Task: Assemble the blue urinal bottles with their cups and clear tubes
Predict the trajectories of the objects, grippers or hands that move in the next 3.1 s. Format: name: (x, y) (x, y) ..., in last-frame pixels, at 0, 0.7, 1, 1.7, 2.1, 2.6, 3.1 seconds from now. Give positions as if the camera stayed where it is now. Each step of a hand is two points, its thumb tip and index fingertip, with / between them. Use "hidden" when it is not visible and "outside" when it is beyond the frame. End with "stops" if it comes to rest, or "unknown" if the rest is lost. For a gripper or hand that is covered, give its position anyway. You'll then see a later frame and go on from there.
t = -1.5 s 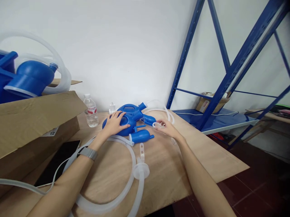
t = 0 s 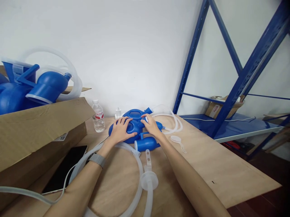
right hand: (142, 119)/(141, 117) (140, 124)/(141, 111) (141, 123)/(139, 113) (138, 122)/(142, 118) (148, 110)/(142, 117) (142, 112)/(142, 121) (146, 109)/(142, 118)

